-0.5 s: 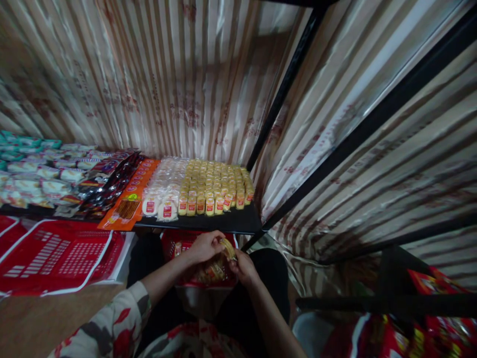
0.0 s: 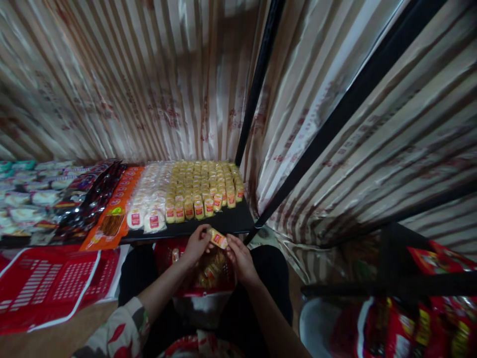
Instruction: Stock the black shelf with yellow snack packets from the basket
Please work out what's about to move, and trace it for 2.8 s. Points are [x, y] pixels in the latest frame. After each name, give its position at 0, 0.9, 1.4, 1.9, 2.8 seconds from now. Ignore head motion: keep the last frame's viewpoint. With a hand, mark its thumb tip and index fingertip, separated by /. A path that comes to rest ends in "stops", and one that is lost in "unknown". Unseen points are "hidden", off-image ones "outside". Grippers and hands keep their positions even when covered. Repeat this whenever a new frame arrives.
yellow snack packet with red label: [218, 239] [238, 212] [241, 203] [245, 197] [242, 194]
left hand: [214, 234]/[211, 230] [228, 223]/[227, 216] [239, 204]/[238, 198] [243, 197]/[243, 192] [244, 203]/[245, 196]
right hand: [229, 238]/[228, 236] [240, 212]/[243, 205] [243, 208]/[246, 201] [241, 212]/[246, 200] [236, 212]/[238, 199]

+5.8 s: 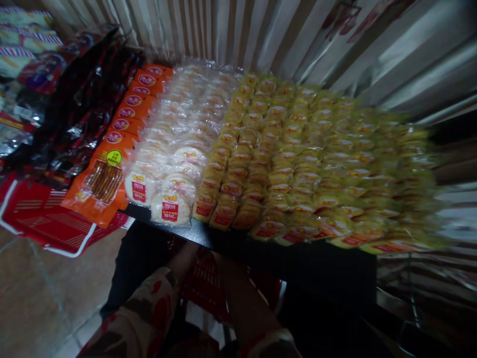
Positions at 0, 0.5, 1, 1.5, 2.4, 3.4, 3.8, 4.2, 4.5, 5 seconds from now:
yellow snack packet with red label: hidden hidden [209, 247] [247, 291] [370, 294] [349, 242] [342, 238] [345, 230] stops

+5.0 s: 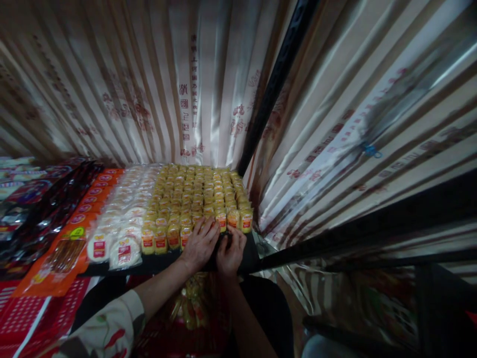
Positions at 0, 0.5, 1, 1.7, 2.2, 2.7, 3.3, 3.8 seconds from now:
left hand: [215, 240]/[222, 230] [216, 240]/[221, 230] [215, 238]/[220, 229] [234, 237]/[238, 224] [238, 234]/[238, 226] [234, 236]/[238, 226] [231, 235]/[237, 225] [229, 238]/[235, 225]
right hand: [228, 235]/[227, 225] [228, 238]/[230, 220] [230, 240]/[227, 220] [225, 236]/[226, 223] [243, 243]/[240, 229] [238, 237]/[239, 221] [243, 232]/[247, 216] [246, 236]/[243, 219]

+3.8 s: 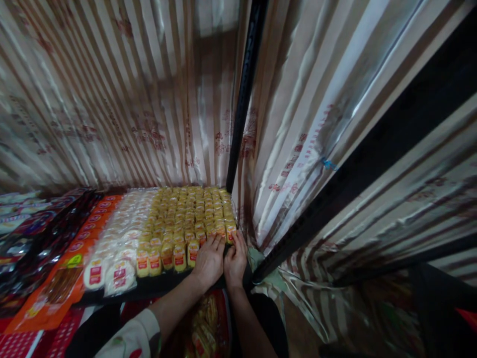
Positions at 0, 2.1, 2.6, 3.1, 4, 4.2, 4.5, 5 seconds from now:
yellow snack packet with red label: hidden hidden hidden hidden [205, 295] [209, 287] [217, 267] [221, 246]
right hand: [235, 249]/[232, 233] [187, 313]/[184, 316] unknown

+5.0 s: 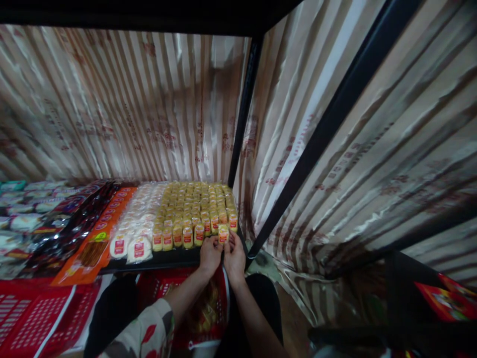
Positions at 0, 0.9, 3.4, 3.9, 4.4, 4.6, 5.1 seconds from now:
yellow snack packet with red label: hidden hidden hidden hidden hidden [188, 288] [200, 286]

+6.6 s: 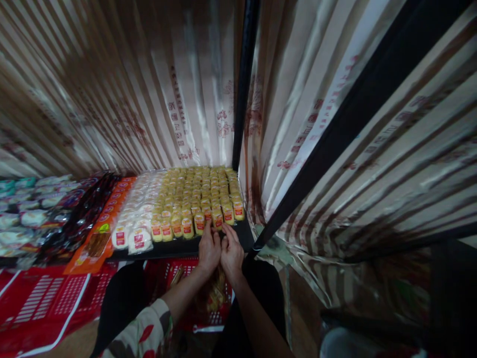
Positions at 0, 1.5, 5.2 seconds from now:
left hand: [215, 232]/[212, 220] [221, 231]/[222, 220] [192, 285]/[190, 276]
right hand: [227, 240]/[221, 224] [231, 232]/[227, 217] [197, 287]/[194, 272]

